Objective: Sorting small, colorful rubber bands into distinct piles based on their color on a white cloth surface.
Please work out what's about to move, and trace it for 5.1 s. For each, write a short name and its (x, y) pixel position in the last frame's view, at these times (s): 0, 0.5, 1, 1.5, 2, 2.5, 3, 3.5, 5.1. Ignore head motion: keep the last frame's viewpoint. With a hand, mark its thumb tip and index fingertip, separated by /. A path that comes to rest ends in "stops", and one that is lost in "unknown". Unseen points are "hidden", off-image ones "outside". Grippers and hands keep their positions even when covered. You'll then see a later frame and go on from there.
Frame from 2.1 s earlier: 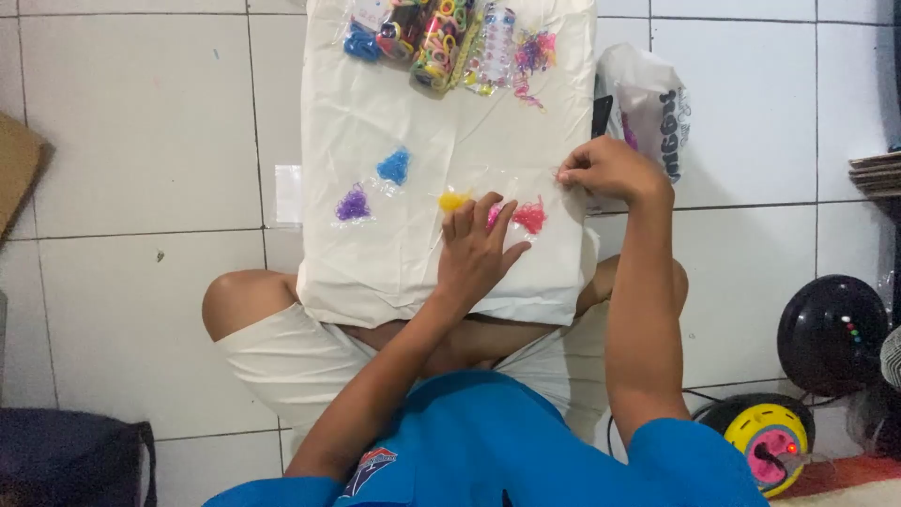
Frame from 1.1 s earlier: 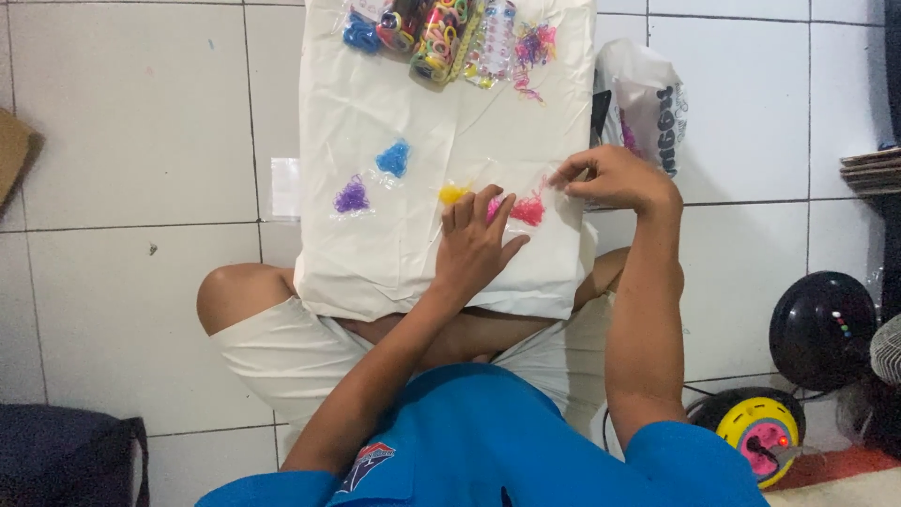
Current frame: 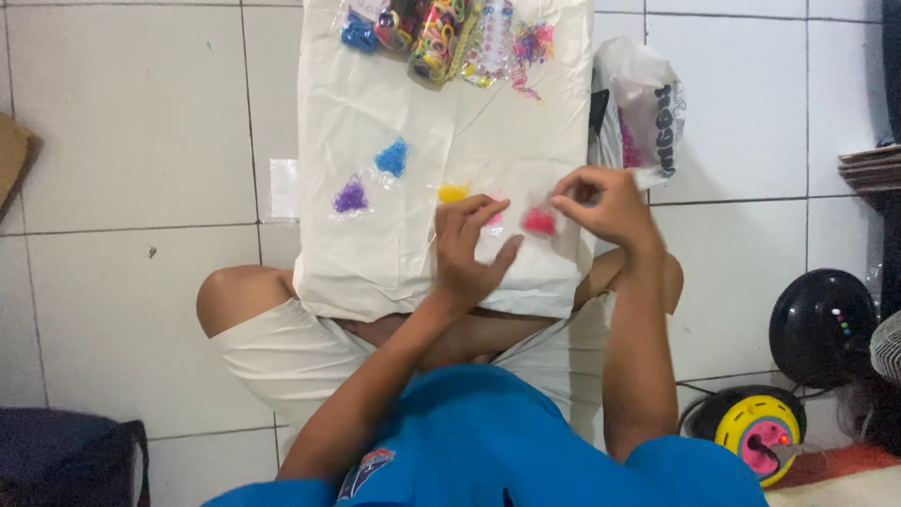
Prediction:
right hand: (555, 206)/(561, 198) (533, 182)/(562, 160) (532, 187)/(561, 164) (524, 190)/(549, 166) (523, 187)/(543, 168) (551, 140)/(550, 122) (533, 119)/(537, 116) (541, 125)/(541, 113) (529, 96)/(526, 92)

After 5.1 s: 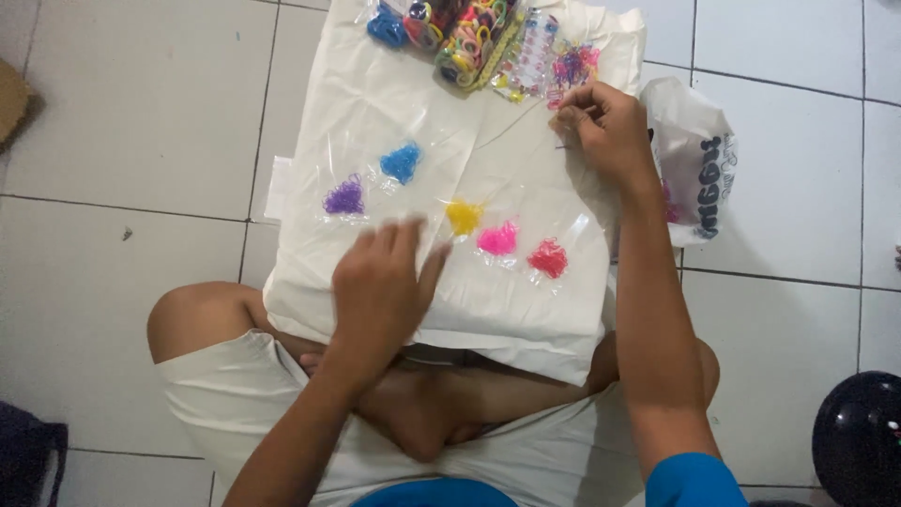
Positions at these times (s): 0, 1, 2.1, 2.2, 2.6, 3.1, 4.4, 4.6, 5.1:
clear bag of yellow rubber bands: (463, 215) (464, 207) (497, 132) (497, 133) (499, 137) (483, 139) (478, 145) stops
left hand: (439, 260)/(419, 232) (469, 224)/(450, 176) (519, 149)/(508, 111) (519, 146)/(508, 107) (518, 151)/(512, 115) (515, 143)/(505, 107) (517, 158)/(513, 111) (518, 157)/(509, 111) (516, 156)/(505, 108)
right hand: (563, 113)/(560, 108) (554, 121)/(555, 105) (557, 93)/(558, 90) (554, 100)/(556, 96) (558, 97)/(563, 90) (536, 90)/(540, 88) (539, 90)/(543, 88) (539, 94)/(543, 91) (534, 110)/(538, 104)

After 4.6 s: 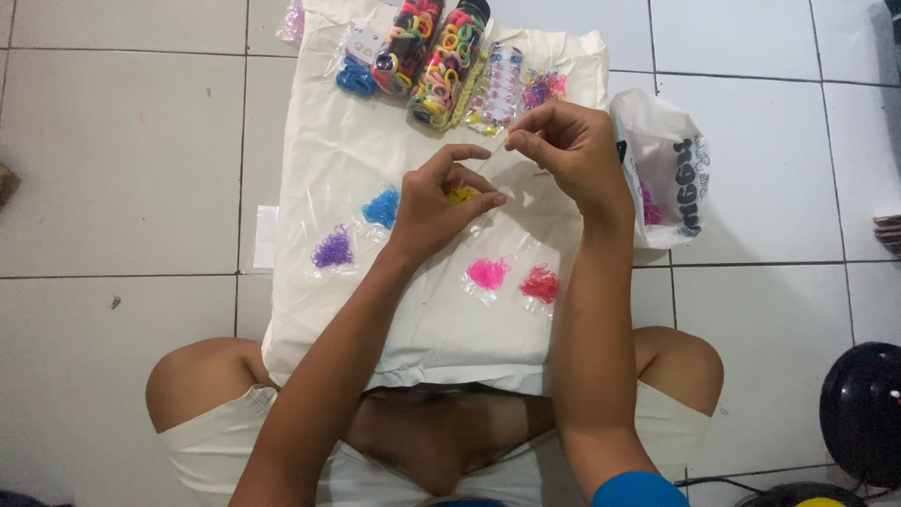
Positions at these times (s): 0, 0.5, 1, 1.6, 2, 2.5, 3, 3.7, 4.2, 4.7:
left hand: (498, 196)/(485, 155) (496, 195)/(480, 151) (499, 196)/(482, 149) (494, 216)/(493, 141) (502, 207)/(495, 148) (479, 189)/(474, 169) (479, 186)/(473, 149) stops
right hand: (511, 136)/(514, 133) (508, 151)/(511, 144) (507, 143)/(493, 158) (494, 158)/(498, 158) (510, 157)/(511, 157) (543, 156)/(544, 148) (544, 140)/(537, 129) (550, 140)/(551, 135) (567, 142)/(570, 132) (569, 140)/(566, 130)

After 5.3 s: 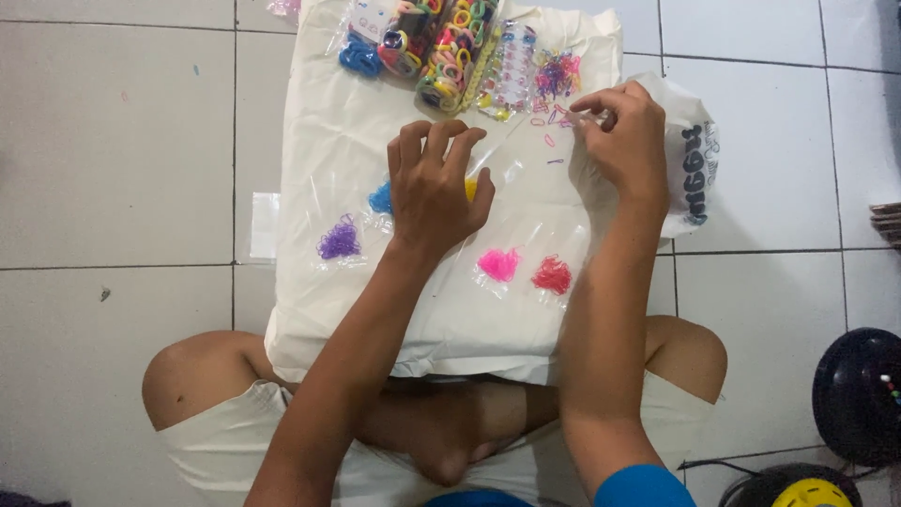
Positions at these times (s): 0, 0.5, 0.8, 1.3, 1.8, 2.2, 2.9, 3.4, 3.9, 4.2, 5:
clear bag of pink rubber bands: (498, 265) (498, 265) (498, 265) (498, 265) (498, 265) (498, 265) (486, 237) (504, 241) (500, 253) stops
small pink rubber band: (549, 139) (549, 139) (549, 139) (549, 139) (549, 139) (544, 139) (522, 195) hidden hidden hidden hidden
left hand: (480, 169)/(480, 135) (481, 170)/(480, 135) (482, 169)/(481, 135) (482, 169)/(481, 136) (498, 184)/(492, 162) (509, 224)/(527, 212) (517, 179)/(510, 182) (506, 178)/(506, 182) stops
right hand: (578, 125)/(573, 108) (578, 123)/(578, 124) (582, 119)/(581, 119) (583, 135)/(579, 125) (560, 141)/(558, 128) (550, 142)/(551, 138) (530, 197)/(534, 201) (586, 92)/(566, 100) (573, 131)/(574, 121) (566, 129)/(562, 116) (545, 122)/(544, 115)

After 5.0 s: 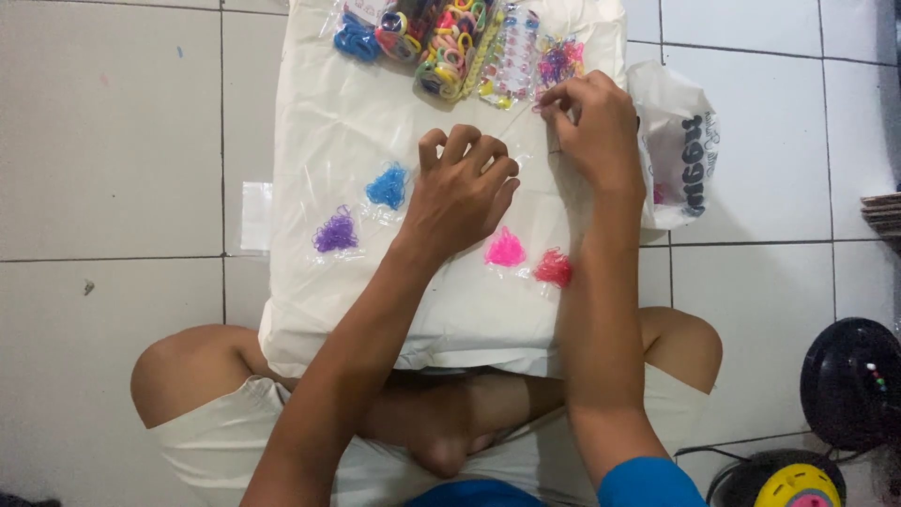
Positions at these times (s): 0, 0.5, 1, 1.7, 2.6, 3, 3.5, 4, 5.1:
clear bag of purple rubber bands: (335, 232) (335, 232) (335, 232) (335, 232) (335, 232) (335, 232) (317, 237) (315, 221) (411, 223)
small purple rubber band: (556, 151) (556, 151) (556, 151) (556, 151) (551, 158) (549, 157) (548, 140) (534, 124) hidden
left hand: (509, 174)/(504, 171) (509, 175)/(505, 171) (509, 178)/(506, 175) (503, 189)/(507, 181) (496, 188)/(499, 185) (461, 160)/(468, 128) (344, 238)/(292, 203) (348, 219)/(306, 177) (443, 243)/(406, 166)
right hand: (547, 111)/(546, 104) (556, 111)/(555, 103) (563, 119)/(556, 109) (575, 120)/(572, 110) (561, 166)/(557, 146) (561, 166)/(555, 151) (557, 150)/(555, 126) (541, 134)/(541, 127) (462, 207)/(445, 189)

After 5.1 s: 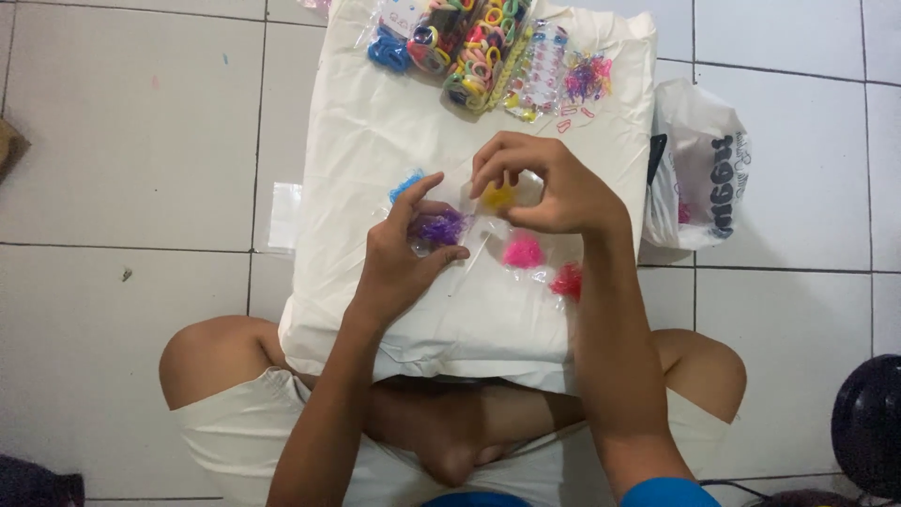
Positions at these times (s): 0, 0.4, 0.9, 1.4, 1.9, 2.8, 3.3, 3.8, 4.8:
clear bag of purple rubber bands: (439, 228) (443, 230) (380, 214) (378, 234) (373, 244) (448, 266) (483, 283) (491, 283) (491, 296)
small purple rubber band: hidden hidden hidden hidden hidden (553, 225) (583, 255) (552, 254) hidden
left hand: (469, 249)/(438, 174) (470, 252)/(447, 181) (416, 232)/(351, 158) (401, 247)/(358, 191) (393, 255)/(368, 214) (459, 285)/(420, 215) (497, 297)/(481, 245) (502, 302)/(488, 247) (512, 312)/(501, 249)
right hand: (489, 215)/(474, 197) (495, 223)/(459, 221) (601, 119)/(585, 98) (580, 120)/(581, 114) (598, 110)/(605, 102) (572, 229)/(573, 227) (605, 262)/(593, 252) (576, 263)/(564, 258) (576, 309)/(517, 286)

